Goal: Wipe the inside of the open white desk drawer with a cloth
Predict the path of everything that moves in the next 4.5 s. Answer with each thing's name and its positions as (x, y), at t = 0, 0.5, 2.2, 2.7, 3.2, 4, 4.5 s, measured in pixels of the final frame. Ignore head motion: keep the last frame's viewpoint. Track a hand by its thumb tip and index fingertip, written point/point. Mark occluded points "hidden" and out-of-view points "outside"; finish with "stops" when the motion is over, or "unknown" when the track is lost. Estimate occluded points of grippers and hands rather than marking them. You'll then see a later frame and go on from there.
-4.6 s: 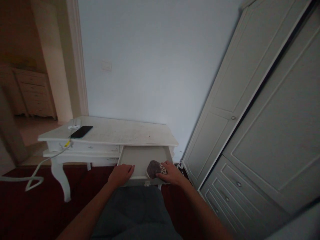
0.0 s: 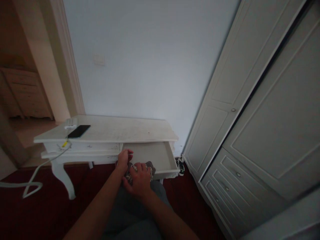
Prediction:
grey-brown patterned cloth: (138, 172) (140, 172) (139, 171) (139, 170) (145, 170) (124, 164) (122, 164)
right hand: (122, 180)/(130, 172) (123, 178)/(130, 172) (124, 174)/(131, 170) (124, 174)/(131, 170) (151, 163)/(149, 161) (156, 163)/(158, 167) (156, 163)/(158, 167)

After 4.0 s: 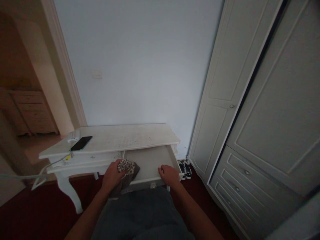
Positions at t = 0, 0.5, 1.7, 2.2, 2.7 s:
grey-brown patterned cloth: (126, 172) (125, 172) (127, 170) (127, 161) (126, 164)
left hand: (125, 169)/(124, 161) (122, 170)/(120, 164) (124, 167)/(122, 160) (126, 157)/(121, 153) (124, 162)/(120, 159)
right hand: (159, 168)/(161, 172) (159, 168)/(161, 172) (154, 179)/(160, 178) (154, 183)/(160, 179) (154, 183)/(160, 179)

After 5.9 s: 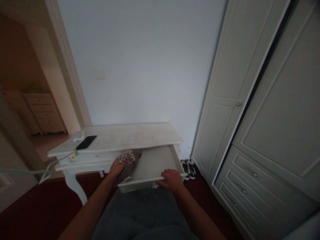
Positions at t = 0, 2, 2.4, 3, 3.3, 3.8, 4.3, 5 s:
grey-brown patterned cloth: (128, 162) (127, 168) (128, 162) (127, 166) (128, 160) (129, 164) (128, 166) (131, 169)
left hand: (128, 159)/(125, 158) (125, 166)/(122, 165) (128, 157)/(123, 156) (126, 163)/(123, 160) (127, 157)/(124, 153) (126, 163)/(123, 160) (125, 164)/(123, 160) (133, 173)/(132, 159)
right hand: (156, 183)/(163, 179) (155, 183)/(163, 179) (155, 183)/(163, 179) (156, 183)/(163, 179) (155, 183)/(163, 179) (155, 183)/(163, 179) (155, 183)/(163, 179) (122, 197)/(134, 155)

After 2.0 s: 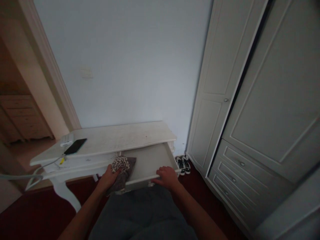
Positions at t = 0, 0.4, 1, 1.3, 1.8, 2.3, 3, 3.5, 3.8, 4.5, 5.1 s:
grey-brown patterned cloth: (122, 169) (122, 163) (122, 167) (122, 162) (124, 165) (122, 167) (125, 170) (116, 179) (134, 178) (132, 180) (177, 159)
left hand: (120, 168)/(116, 166) (122, 158)/(116, 158) (120, 164)/(117, 161) (121, 158)/(118, 155) (121, 164)/(117, 162) (120, 166)/(117, 162) (127, 174)/(126, 160) (108, 167)/(110, 158) (122, 167)/(124, 164) (127, 182)/(130, 180) (130, 176)/(129, 180)
right hand: (151, 181)/(158, 176) (151, 182)/(159, 176) (151, 181)/(158, 176) (151, 182)/(158, 176) (151, 181)/(159, 176) (151, 181)/(158, 176) (115, 199)/(127, 156) (117, 188)/(114, 171) (138, 186)/(131, 173) (133, 189)/(122, 178) (177, 165)/(175, 151)

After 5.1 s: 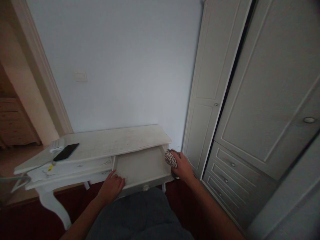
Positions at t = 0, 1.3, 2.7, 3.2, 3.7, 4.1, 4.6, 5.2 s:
grey-brown patterned cloth: (171, 161) (170, 162) (166, 158) (176, 174) (127, 183) (163, 172) (138, 180) (167, 158)
right hand: (171, 167)/(170, 154) (164, 165)/(164, 157) (160, 159)/(162, 152) (167, 173)/(168, 168) (124, 196)/(124, 178) (158, 179)/(160, 168) (137, 192)/(135, 177) (162, 154)/(167, 151)

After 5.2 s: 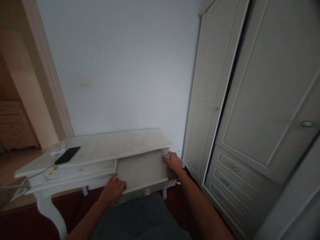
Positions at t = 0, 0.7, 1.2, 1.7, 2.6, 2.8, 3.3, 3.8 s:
grey-brown patterned cloth: (169, 162) (173, 170) (178, 178) (129, 185) (112, 186) (117, 186) (119, 176) (114, 175)
left hand: (122, 184)/(123, 190) (122, 184)/(122, 189) (123, 184)/(123, 190) (124, 183)/(128, 179) (106, 183)/(110, 175) (119, 188)/(116, 172) (114, 176)/(114, 171) (114, 177)/(110, 168)

